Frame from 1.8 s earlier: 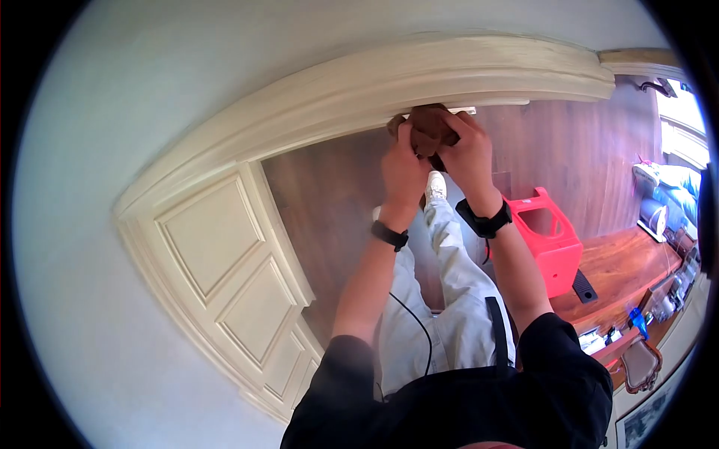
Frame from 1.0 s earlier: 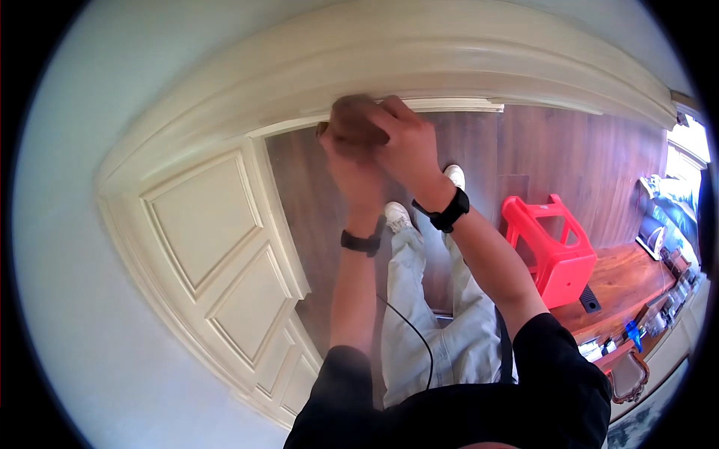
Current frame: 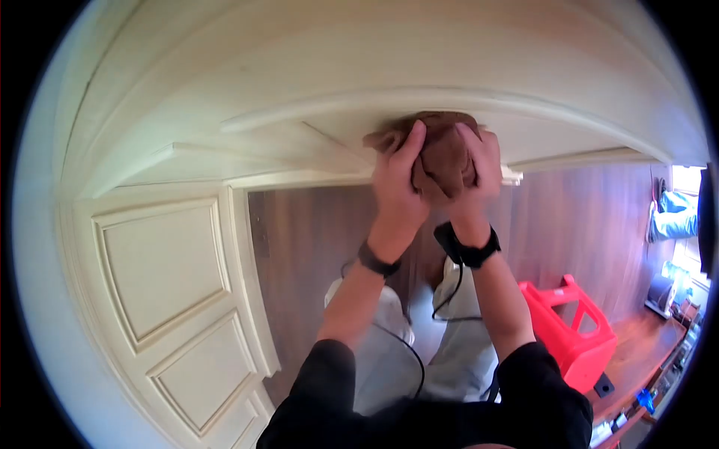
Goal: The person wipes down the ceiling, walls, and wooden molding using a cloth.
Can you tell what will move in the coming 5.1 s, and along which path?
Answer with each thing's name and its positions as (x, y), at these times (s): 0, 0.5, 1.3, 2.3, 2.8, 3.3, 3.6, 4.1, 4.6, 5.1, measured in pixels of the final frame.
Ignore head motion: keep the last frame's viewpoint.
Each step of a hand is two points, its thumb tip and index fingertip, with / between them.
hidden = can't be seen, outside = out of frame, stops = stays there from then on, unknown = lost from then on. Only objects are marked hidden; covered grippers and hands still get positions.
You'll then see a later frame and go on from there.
brown cleaning cloth: (439, 154) (405, 140) (475, 153) (514, 156) (434, 146) (434, 154) (438, 164) (462, 161) (496, 165) (452, 174)
left hand: (434, 154)/(416, 119) (398, 145)/(376, 113) (459, 157)/(468, 131) (498, 163)/(514, 140) (430, 155)/(418, 129) (429, 156)/(418, 143) (436, 168)/(427, 151) (459, 165)/(450, 147) (480, 162)/(492, 155) (444, 179)/(444, 170)
right hand: (454, 153)/(456, 121) (418, 147)/(420, 126) (470, 156)/(486, 144) (500, 153)/(502, 162) (440, 148)/(447, 132) (441, 157)/(443, 142) (441, 168)/(446, 154) (471, 164)/(473, 148) (500, 165)/(506, 158) (460, 181)/(461, 169)

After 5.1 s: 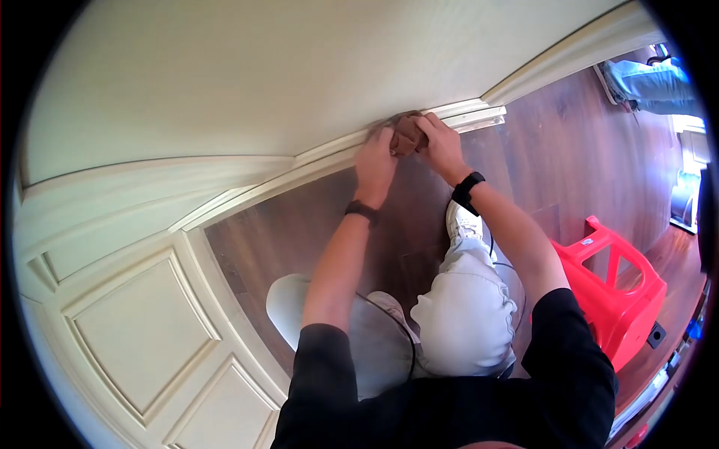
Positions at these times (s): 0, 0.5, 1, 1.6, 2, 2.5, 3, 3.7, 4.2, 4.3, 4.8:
brown cleaning cloth: (406, 134) (436, 130) (424, 131) (389, 140) (319, 165) (322, 121) (47, 243) (125, 217) (36, 249) (39, 247) (120, 212)
left hand: (397, 144)/(392, 131) (424, 143)/(424, 124) (418, 144)/(415, 130) (384, 151)/(378, 139) (321, 170)/(315, 164) (327, 143)/(281, 99) unknown
right hand: (420, 139)/(414, 122) (445, 139)/(444, 121) (440, 138)/(436, 126) (405, 144)/(402, 134) (342, 168)/(334, 156) (335, 121)/(336, 94) unknown

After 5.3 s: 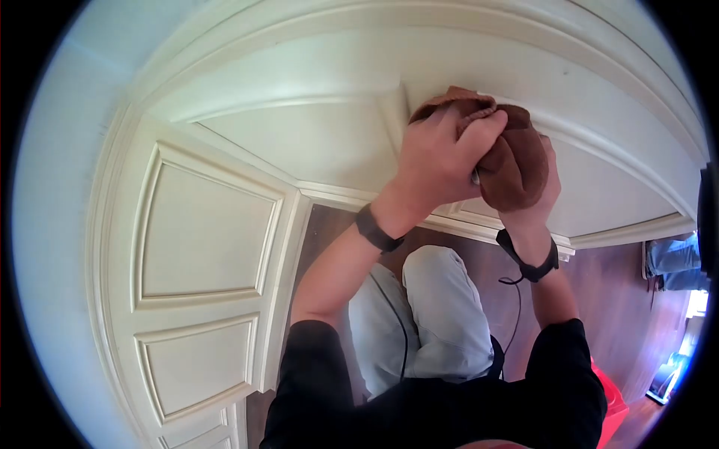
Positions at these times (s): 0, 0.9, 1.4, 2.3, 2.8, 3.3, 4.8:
brown cleaning cloth: (502, 149) (413, 96) (280, 100) (178, 122) (244, 138) (343, 154) (311, 160)
left hand: (492, 153)/(498, 112) (411, 108)/(389, 55) (282, 104)/(253, 90) (183, 117)/(175, 109) (250, 139)/(227, 129) (334, 154)/(327, 137) (313, 165)/(303, 149)
right hand: (487, 152)/(509, 127) (408, 118)/(423, 86) (294, 118)/(287, 93) (186, 125)/(185, 118) (255, 151)/(246, 129) (342, 151)/(352, 138) (319, 162)/(314, 150)

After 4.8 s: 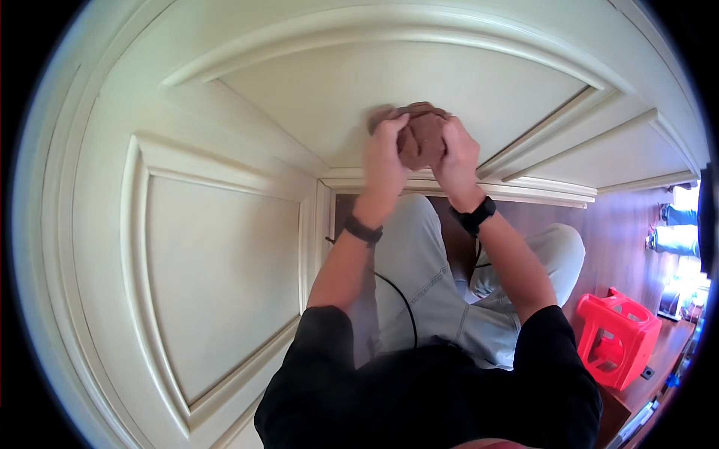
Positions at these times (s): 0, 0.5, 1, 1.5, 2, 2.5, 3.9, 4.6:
brown cleaning cloth: (419, 134) (284, 100) (344, 148) (467, 111) (440, 167) (436, 179) (399, 178) (482, 174)
left hand: (414, 141)/(405, 119) (288, 95)/(275, 80) (343, 145)/(334, 143) (453, 107)/(455, 82) (424, 164)/(432, 153) (427, 180)/(426, 176) (388, 180)/(390, 175) (468, 173)/(477, 162)
right hand: (431, 137)/(431, 121) (318, 104)/(312, 88) (362, 154)/(360, 141) (461, 109)/(477, 90) (449, 171)/(449, 158) (442, 185)/(444, 177) (407, 182)/(410, 175) (484, 176)/(492, 169)

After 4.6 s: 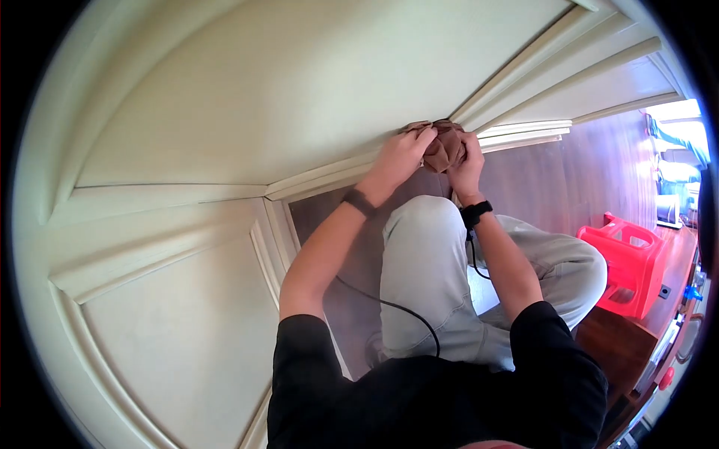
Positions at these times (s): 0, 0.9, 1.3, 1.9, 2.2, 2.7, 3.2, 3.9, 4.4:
brown cleaning cloth: (442, 145) (544, 81) (231, 23) (63, 182) (61, 273) outside outside outside (109, 391)
left hand: (424, 148)/(432, 132) (494, 82)/(534, 25) unknown
right hand: (445, 146)/(453, 135) (523, 62)/(552, 46) unknown

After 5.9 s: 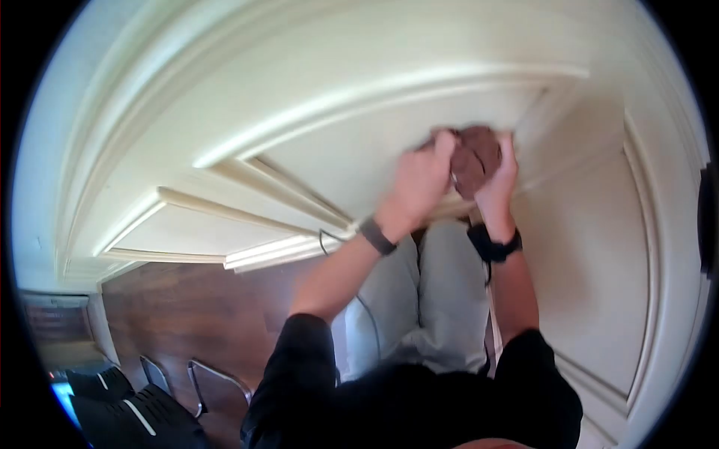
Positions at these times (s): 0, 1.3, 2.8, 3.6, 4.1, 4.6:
brown cleaning cloth: (472, 158) (228, 42) (331, 93) (307, 128) (563, 96) (577, 111)
left hand: (446, 163)/(449, 141) (260, 40)/(206, 1) (336, 107)/(286, 56) (323, 135)/(312, 79) (538, 100)/(537, 55) (553, 143)/(556, 99)
right hand: (460, 150)/(484, 141) (270, 15)/outside (337, 100)/(341, 60) (347, 130)/(355, 106) (549, 94)/(560, 81) (565, 106)/(572, 82)

